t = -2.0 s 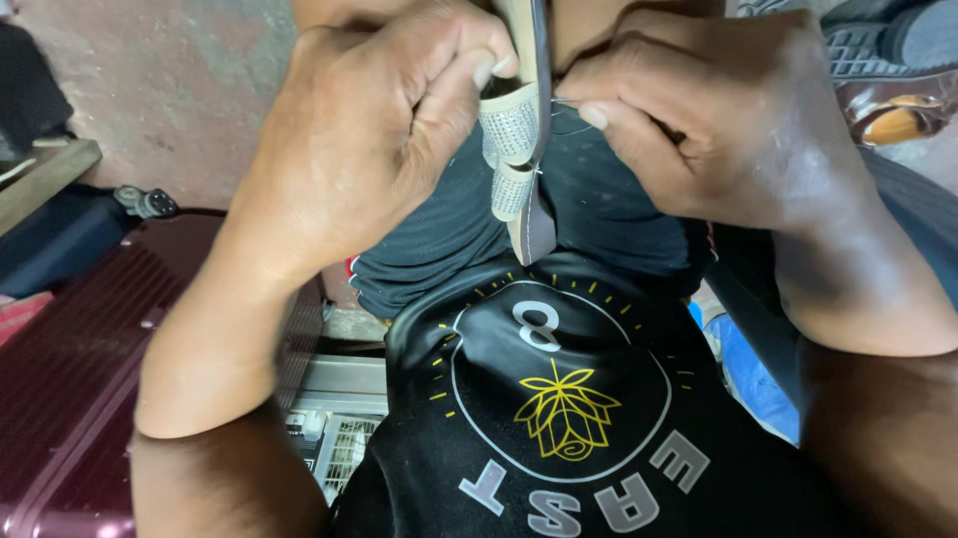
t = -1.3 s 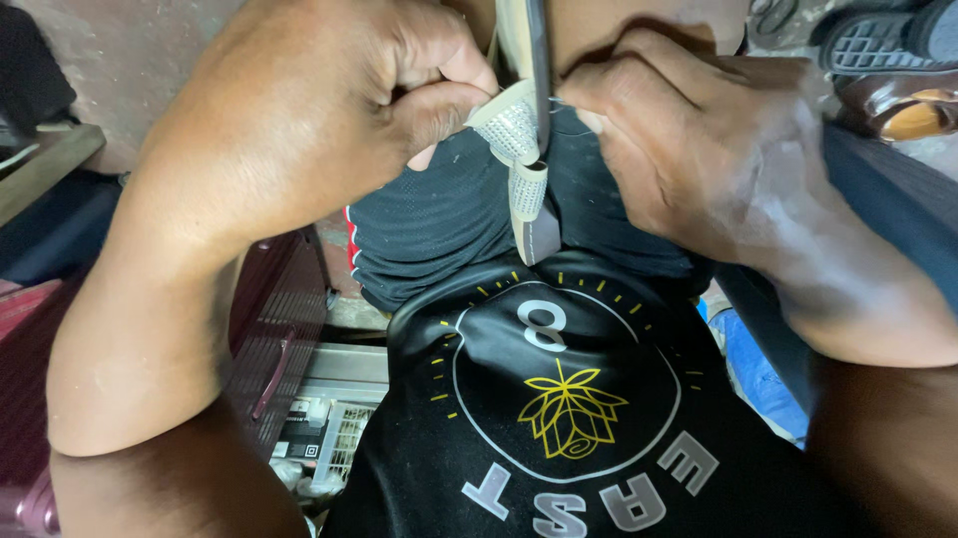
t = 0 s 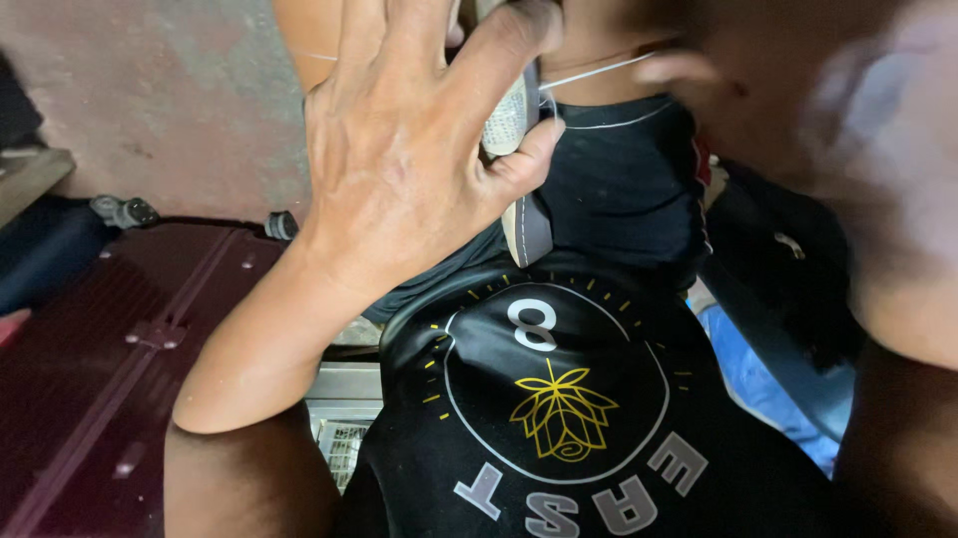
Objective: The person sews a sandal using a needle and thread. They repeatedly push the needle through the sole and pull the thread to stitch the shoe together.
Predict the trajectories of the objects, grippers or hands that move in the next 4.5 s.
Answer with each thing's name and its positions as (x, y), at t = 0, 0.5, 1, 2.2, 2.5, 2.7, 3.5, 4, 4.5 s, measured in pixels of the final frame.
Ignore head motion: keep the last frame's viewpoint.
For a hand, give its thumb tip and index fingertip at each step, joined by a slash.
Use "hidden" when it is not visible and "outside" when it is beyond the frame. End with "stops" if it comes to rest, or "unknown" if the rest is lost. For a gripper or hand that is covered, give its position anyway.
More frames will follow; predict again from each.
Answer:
beige sandal with dark sole: (519, 114) (560, 226) (560, 226) (513, 141) (518, 124) (518, 130) (480, 117) (478, 104) (482, 97)
sewing awl with yellow handle: hidden hidden hidden hidden hidden hidden (576, 130) (562, 112) (596, 133)
white thread: (591, 72) (628, 80) (552, 82) (528, 86) (528, 100) (531, 106) (535, 106) (379, 63) (532, 98)
left hand: (523, 146)/(536, 38) (558, 154)/(597, 40) (491, 39)/(485, 7) (525, 194)/(513, 43) (531, 187)/(512, 7) (543, 181)/(523, 10) (374, 98)/(367, 100) (172, 18)/(125, 70) (398, 100)/(388, 65)
right hand: (639, 142)/(705, 111) (664, 111)/(715, 104) (544, 131)/(573, 84) unknown

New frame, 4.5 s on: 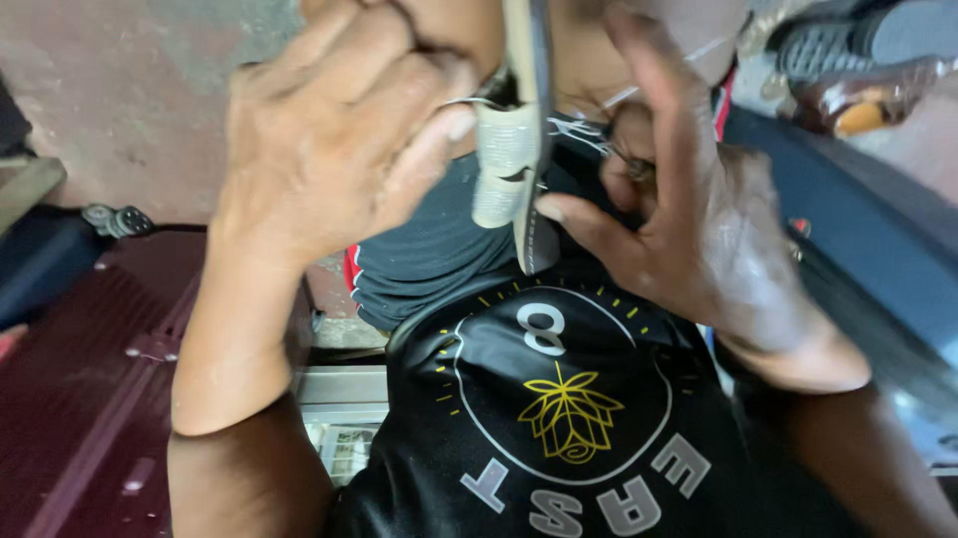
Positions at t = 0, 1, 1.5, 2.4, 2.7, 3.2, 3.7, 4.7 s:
beige sandal with dark sole: (524, 126) (537, 142) (539, 121) (549, 126) (527, 143) (505, 151) (510, 151) (560, 125)
sewing awl with yellow handle: (629, 161) (610, 126) (776, 137) (709, 138) (637, 152) (541, 170) (540, 171) (604, 121)
white thread: (569, 127) (577, 132) (608, 125) (584, 142) (595, 124) (583, 136) (591, 129) (462, 11)
left hand: (442, 125)/(435, 92) (434, 84)/(420, 103) (490, 133)/(432, 91) (525, 160)/(485, 97) (503, 165)/(471, 134) (466, 188)/(437, 166) (469, 186)/(471, 154) (557, 167)/(531, 99)
right hand: (539, 202)/(625, 26) (560, 178)/(601, 125) (832, 92)/(776, 117) (762, 68)/(667, 114) (763, 113)/(693, 97) (550, 184)/(530, 156) (564, 174)/(533, 153) (620, 123)/(595, 108)

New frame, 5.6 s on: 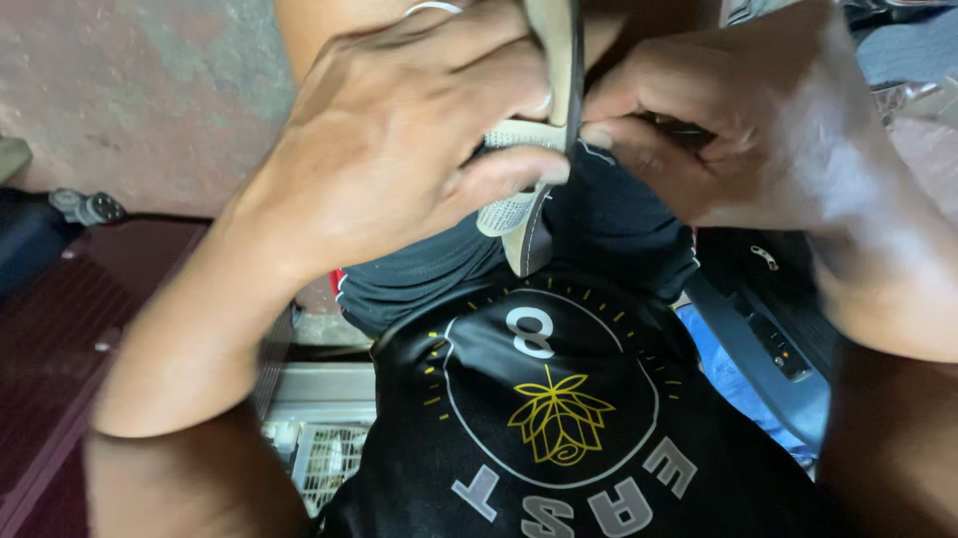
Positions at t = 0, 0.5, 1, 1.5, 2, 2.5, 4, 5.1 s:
beige sandal with dark sole: (546, 134) (549, 126) (542, 124) (528, 131) (518, 133) (522, 125) (552, 247) (512, 135)
sewing awl with yellow handle: (644, 120) (692, 109) (681, 116) hidden hidden hidden hidden (593, 145)
white thread: (434, 7) (458, 94) (485, 133) (531, 120) (504, 113) (512, 108) (635, 127) (511, 107)
left hand: (520, 173)/(503, 115) (339, 112)/(309, 84) (398, 63)/(419, 126) (505, 126)/(524, 115) (475, 139)/(479, 120) (485, 125)/(482, 111) (609, 127)/(630, 99) (458, 84)/outside
right hand: (598, 134)/(614, 122) (637, 126)/(636, 112) (636, 120)/(629, 115) (604, 128)/(606, 118) (596, 112)/(580, 106) (571, 104)/(594, 105) (626, 134)/(707, 128) (567, 151)/(593, 114)

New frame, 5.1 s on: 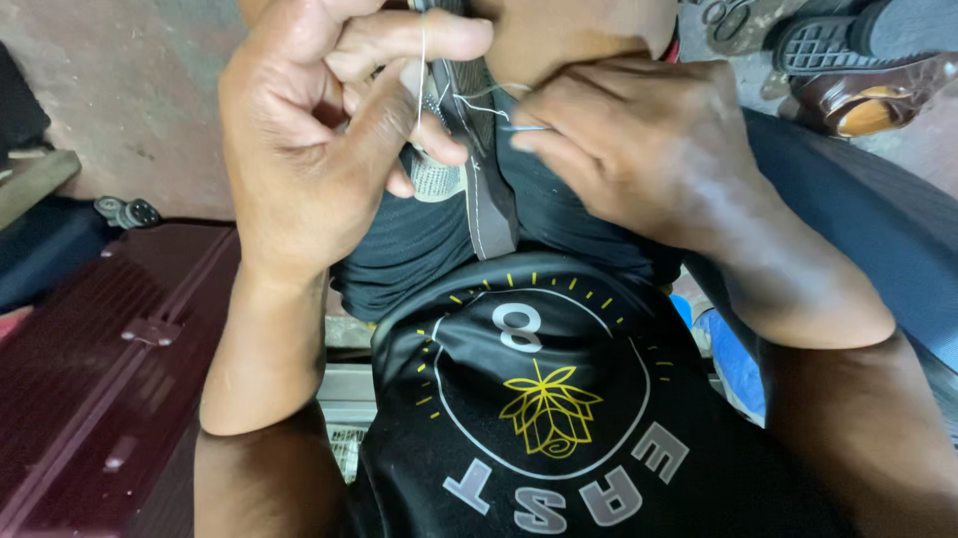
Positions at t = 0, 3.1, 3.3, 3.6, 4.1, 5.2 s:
white thread: (457, 93) (468, 95) (470, 94) (465, 91) (401, 79) hidden
left hand: (403, 71)/outside (486, 161)/outside (483, 160)/outside (470, 153)/outside (355, 101)/(317, 112) unknown

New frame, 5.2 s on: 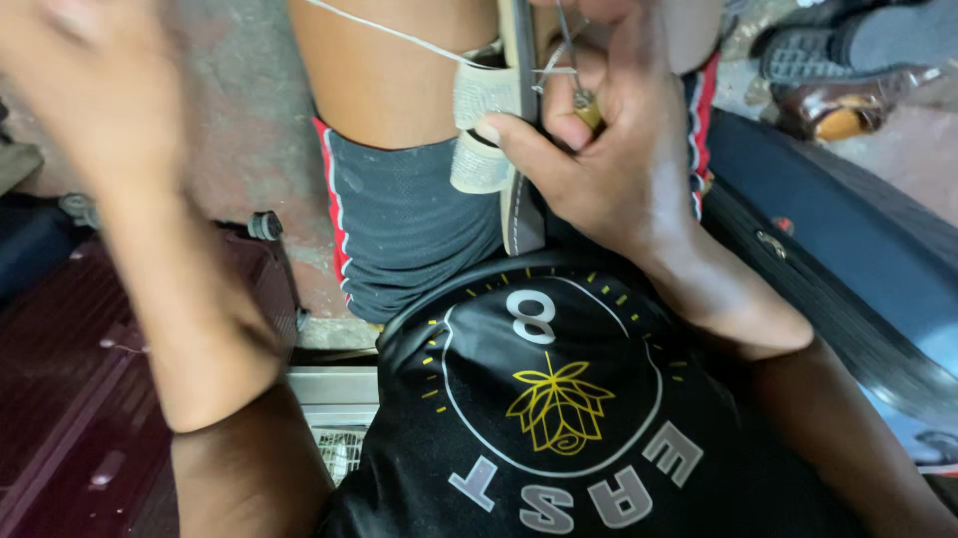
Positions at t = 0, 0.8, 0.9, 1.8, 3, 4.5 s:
beige sandal with dark sole: (506, 105) (498, 93) (498, 88) (518, 72) (497, 95) (534, 88)
sewing awl with yellow handle: (582, 99) (560, 51) (559, 54) (686, 0) (667, 119) (682, 48)
white thread: hidden (450, 21) (445, 14) (547, 67) (550, 49) (572, 38)
right hand: (497, 120)/(567, 1) (507, 136)/(552, 28) (505, 134)/(551, 39) (613, 44)/(630, 77) (614, 102)/(608, 76) (621, 49)/(581, 41)

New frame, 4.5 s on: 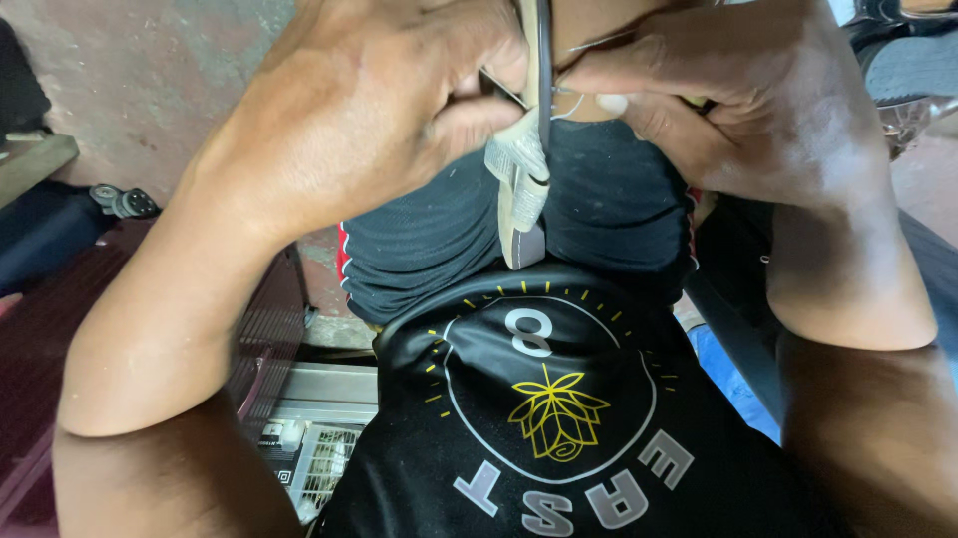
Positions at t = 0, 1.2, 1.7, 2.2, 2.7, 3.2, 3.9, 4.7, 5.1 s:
beige sandal with dark sole: (531, 126) (520, 130) (510, 144) (525, 118) (496, 129) (504, 113) (508, 121) (502, 257) (518, 187)
sewing awl with yellow handle: (674, 96) hidden (646, 91) (639, 53) hidden hidden (676, 45) (751, 87) (654, 122)
white thread: (569, 82) hidden (492, 103) (451, 113) (491, 109) (498, 80) (612, 33) (645, 81) (551, 108)
left hand: (507, 117)/(503, 73) (503, 118)/(478, 73) (506, 132)/(478, 87) (411, 86)/(427, 81) (447, 101)/(447, 107) (456, 86)/(446, 91) (508, 103)/(471, 66) (576, 101)/(583, 59) (515, 99)/(504, 104)
right hand: (617, 91)/(578, 84) (569, 100)/(577, 99) (588, 96)/(590, 88) (630, 73)/(610, 68) (609, 82)/(579, 76) (568, 95)/(604, 89) (618, 86)/(695, 43) (686, 85)/(743, 60) (577, 156)/(616, 64)

